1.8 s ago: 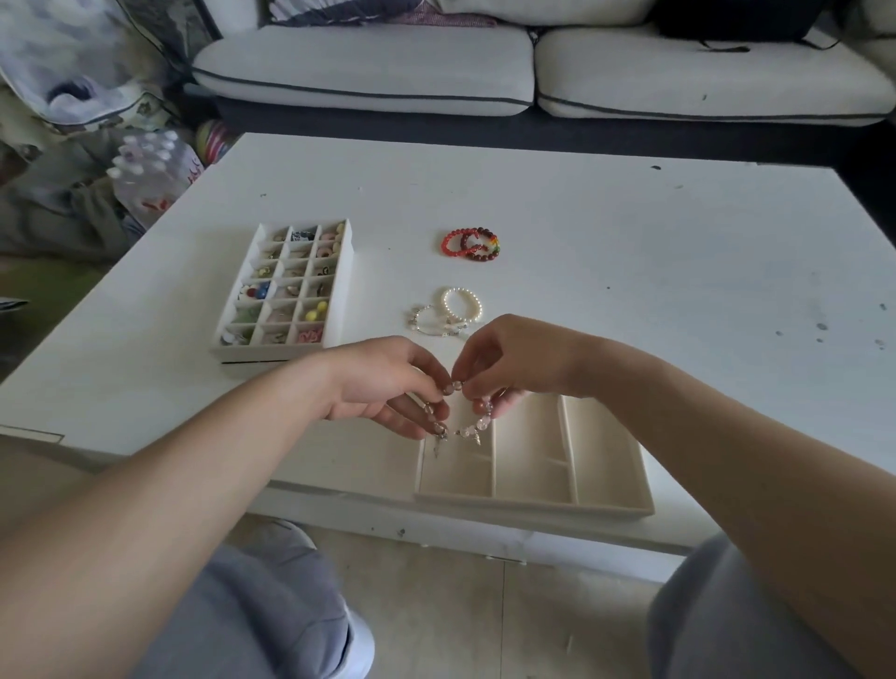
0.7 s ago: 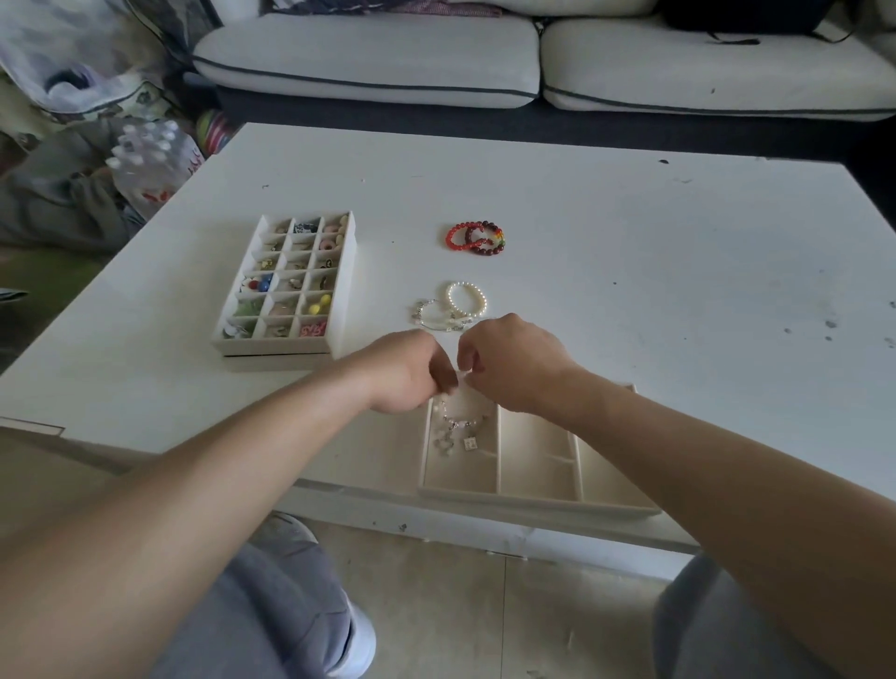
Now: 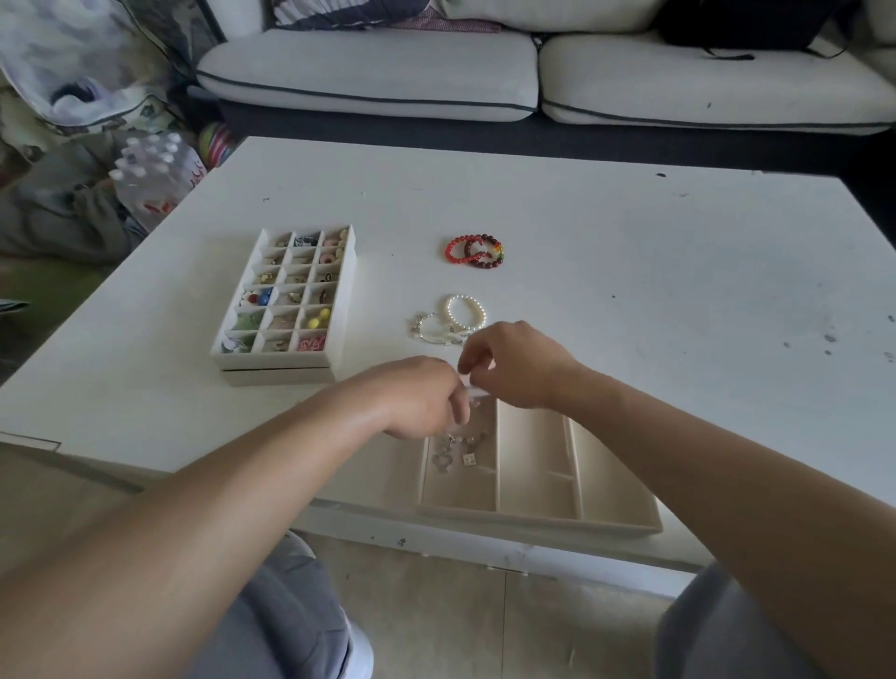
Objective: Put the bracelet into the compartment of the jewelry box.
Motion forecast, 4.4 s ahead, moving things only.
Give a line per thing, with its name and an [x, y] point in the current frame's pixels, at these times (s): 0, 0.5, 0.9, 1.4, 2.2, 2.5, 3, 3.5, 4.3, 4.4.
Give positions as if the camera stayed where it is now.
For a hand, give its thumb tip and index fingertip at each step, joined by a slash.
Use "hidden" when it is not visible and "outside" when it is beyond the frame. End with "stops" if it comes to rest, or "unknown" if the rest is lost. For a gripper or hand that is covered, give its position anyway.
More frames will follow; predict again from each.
pale bead bracelet with ring pendant: [481, 346] [482, 349] [472, 315] [484, 314] [488, 376] [471, 412] [461, 459] [465, 457] [464, 463] [466, 467]
left hand: [443, 404]/[467, 423] [443, 335]/[460, 340] [455, 322]/[472, 288] [461, 304]/[481, 308] [463, 380]/[474, 363] [445, 415]/[456, 399] [453, 436]/[462, 449] [460, 426]/[454, 442] [446, 462]/[457, 472] [445, 469]/[466, 485]
right hand: [481, 366]/[459, 373] [507, 338]/[507, 342] [481, 290]/[474, 295] [496, 301]/[487, 285] [483, 360]/[476, 344] [461, 389]/[464, 399] [452, 424]/[460, 438] [472, 426]/[459, 432] [465, 437]/[456, 454] [469, 434]/[456, 449]

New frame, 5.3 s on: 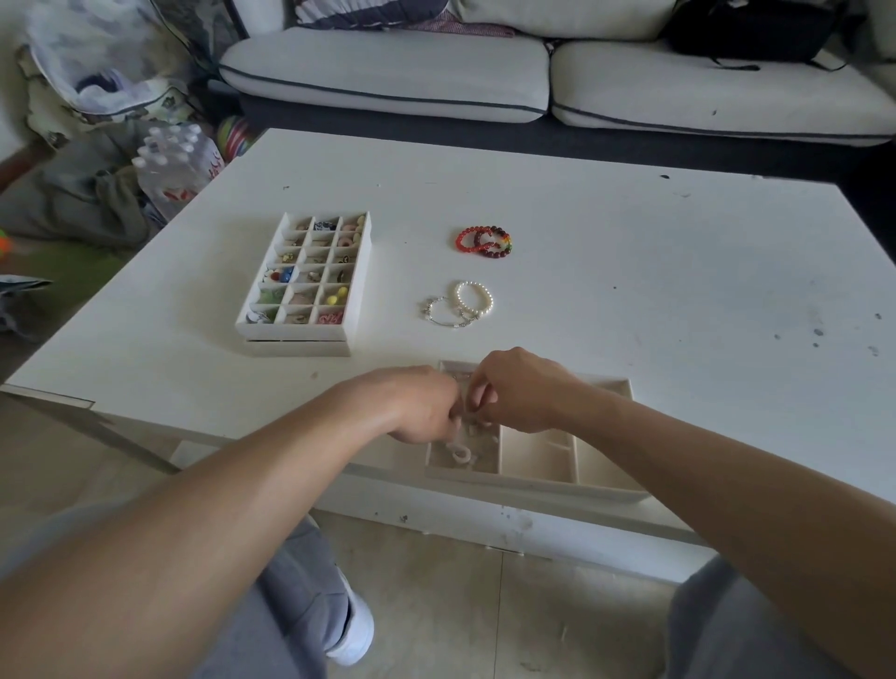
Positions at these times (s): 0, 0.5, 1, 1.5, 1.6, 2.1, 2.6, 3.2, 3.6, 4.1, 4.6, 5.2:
white pearl bracelet: [472, 298] [472, 298] [481, 297] [521, 318] [527, 325] [545, 383] [538, 403] stops
thin silver bangle: [445, 311] [445, 311] [445, 311] [445, 311] [445, 311] [445, 311] [445, 311] [445, 311] [445, 311] [445, 311] [459, 320] [526, 313]
left hand: [446, 423]/[445, 438] [432, 333]/[436, 343] [462, 302]/[475, 314] [520, 314]/[525, 313] [521, 314]/[527, 315] [525, 379]/[532, 363] [519, 392]/[531, 382] [500, 378]/[527, 401] [489, 386]/[511, 402] [487, 342]/[504, 346] [437, 333]/[446, 331] [513, 294]/[519, 295]
right hand: [484, 411]/[473, 418] [508, 310]/[484, 309] [487, 298]/[484, 299] [530, 289]/[525, 286] [535, 299]/[531, 295] [564, 364]/[559, 363] [560, 389]/[552, 389] [566, 377]/[539, 388] [567, 384]/[534, 394] [555, 347]/[530, 353] [553, 329]/[535, 333] [563, 316]/[536, 312]

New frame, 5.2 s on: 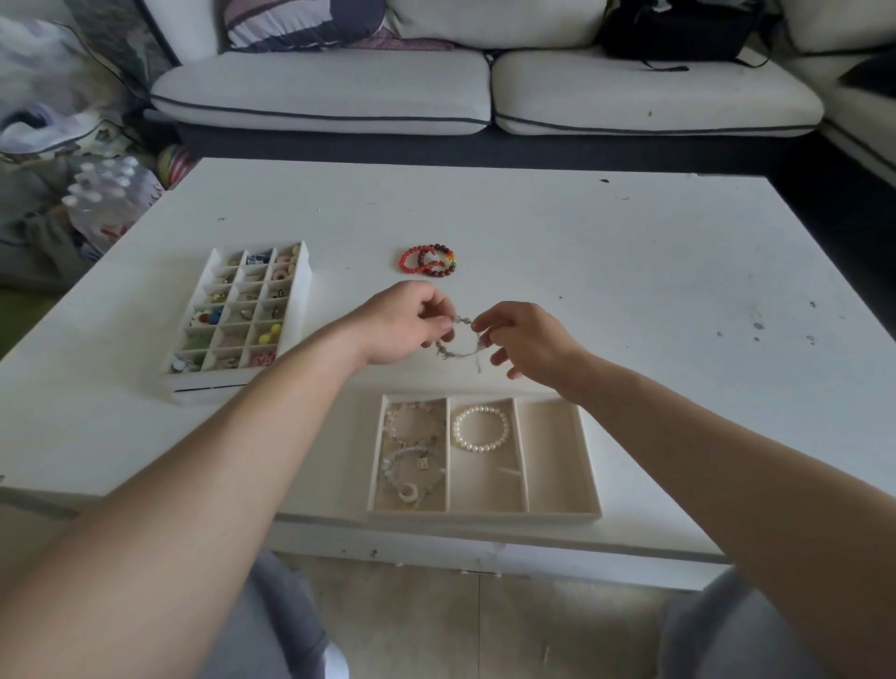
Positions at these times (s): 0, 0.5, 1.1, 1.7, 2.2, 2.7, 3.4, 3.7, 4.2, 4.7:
thin silver bangle: [463, 337] [484, 346] [493, 363] [503, 369] [494, 353] [503, 346] [509, 355] [504, 367] [494, 375] [486, 428]
left hand: [447, 319]/[453, 321] [458, 337]/[468, 334] [454, 347]/[480, 332] [493, 343]/[500, 354] [477, 333]/[495, 327] [477, 331]/[489, 309] [478, 353]/[496, 329] [493, 353]/[497, 353] [485, 357]/[484, 357] [462, 423]/[463, 405]
right hand: [502, 336]/[476, 334] [479, 340]/[463, 341] [480, 331]/[468, 312] [496, 312]/[491, 325] [489, 334]/[490, 344] [495, 354]/[489, 341] [482, 338]/[484, 341] [489, 347]/[495, 346] [501, 369]/[496, 364] [500, 416]/[491, 406]

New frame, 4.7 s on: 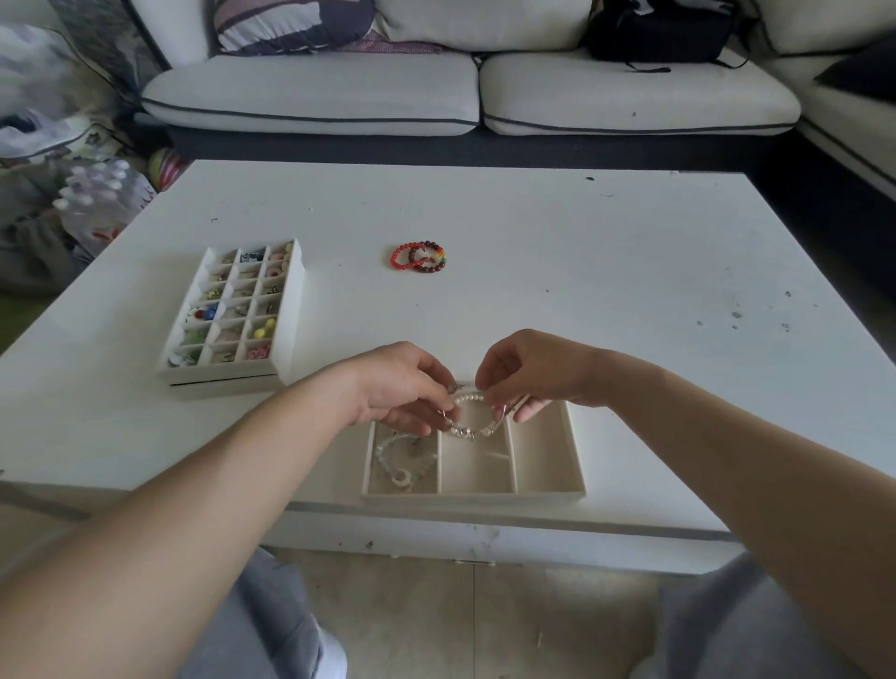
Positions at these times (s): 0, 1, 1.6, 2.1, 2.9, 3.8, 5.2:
thin silver bangle: [475, 413] [470, 457] [471, 461] stops
red bead bracelet with charm: [407, 255] [407, 255] [407, 255] [407, 255] [407, 255] [422, 253] [517, 362]
left hand: [452, 410]/[453, 392] [460, 455]/[466, 433] [435, 435]/[459, 462] [467, 478]/[462, 475] [458, 431]/[454, 445] [401, 274]/[410, 258] [519, 328]/[522, 317]
right hand: [488, 402]/[480, 393] [484, 430]/[476, 435] [479, 435]/[474, 442] [489, 434]/[474, 437] [485, 394]/[465, 397] [504, 297]/[499, 286] [535, 330]/[524, 349]

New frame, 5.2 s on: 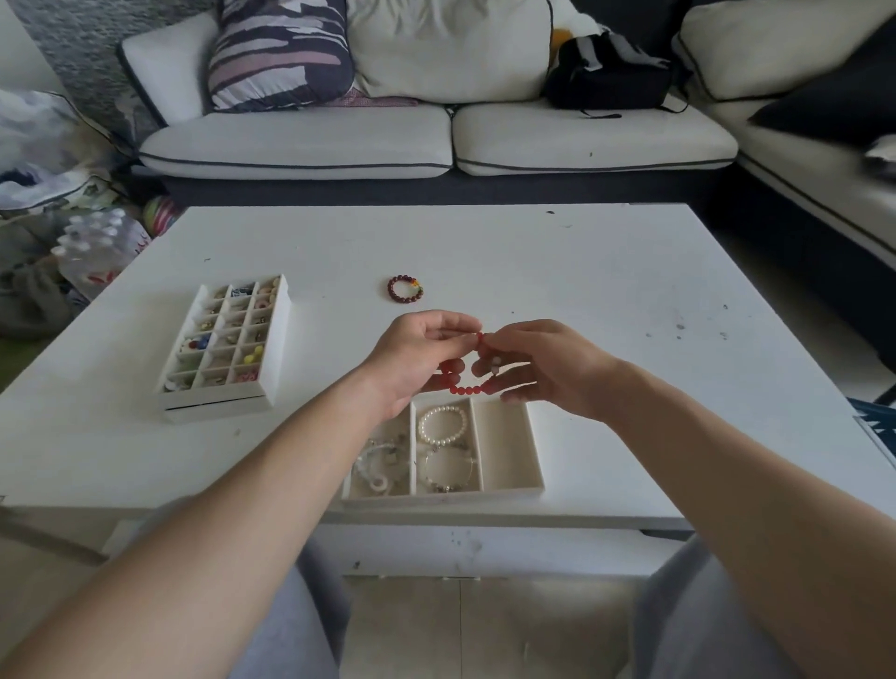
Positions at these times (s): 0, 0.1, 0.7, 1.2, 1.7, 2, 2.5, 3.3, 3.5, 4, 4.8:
red bead bracelet with charm: [469, 367] [473, 367] [488, 351] [478, 355] [488, 371] [485, 379] [498, 395] [504, 430] stops
left hand: [475, 341]/[478, 331] [478, 342]/[479, 332] [486, 328]/[485, 327] [477, 333]/[476, 323] [502, 349]/[503, 333] [498, 357]/[501, 340] [487, 393]/[501, 374] [484, 425]/[496, 408] [485, 419]/[495, 404] [484, 399]/[493, 390] [485, 424]/[491, 424]
right hand: [487, 341]/[479, 359] [488, 350]/[482, 360] [495, 331]/[506, 351] [486, 363]/[484, 374] [489, 385]/[484, 386] [503, 372]/[492, 351] [524, 379]/[511, 373] [520, 420]/[519, 422] [516, 414]/[515, 412] [501, 390]/[516, 394] [518, 424]/[512, 421]

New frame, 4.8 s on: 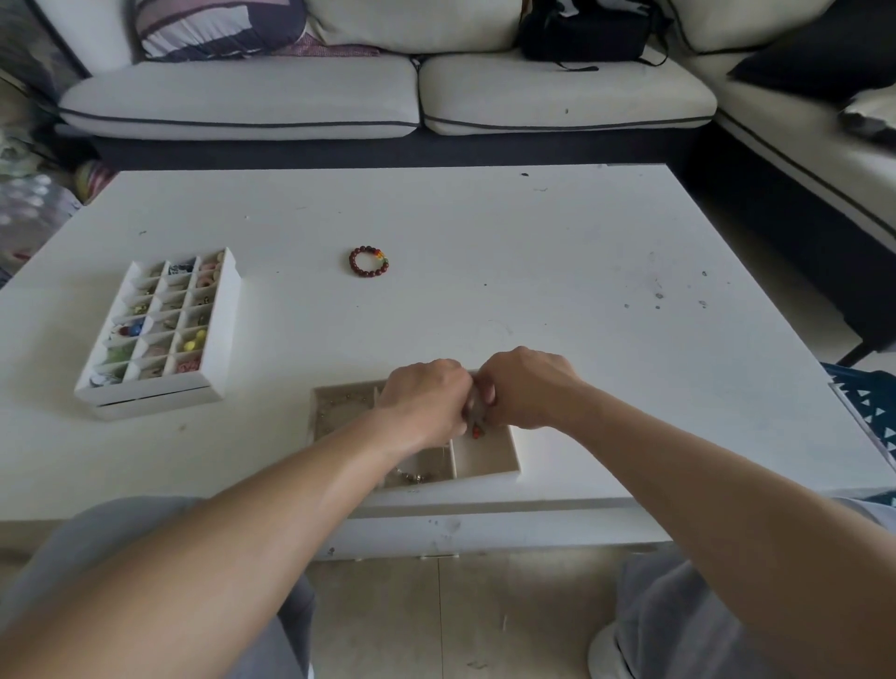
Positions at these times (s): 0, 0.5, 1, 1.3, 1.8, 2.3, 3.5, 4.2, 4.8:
dark multicolour bead bracelet: [368, 260] [368, 260] [370, 255] [386, 275] [427, 315] [444, 333] [483, 415] [484, 446] [486, 451]
left hand: [456, 408]/[463, 408] [407, 340]/[409, 342] [371, 280]/[381, 262] [380, 286]/[384, 283] [408, 281]/[422, 285] [416, 315]/[429, 310] [468, 409]/[478, 395] [463, 433]/[466, 414] [464, 436]/[469, 419]
right hand: [491, 407]/[485, 403] [456, 341]/[451, 340] [433, 278]/[437, 267] [442, 283]/[437, 277] [425, 329]/[411, 321] [471, 328]/[449, 341] [484, 404]/[475, 406] [480, 430]/[487, 420] [494, 437]/[491, 426]

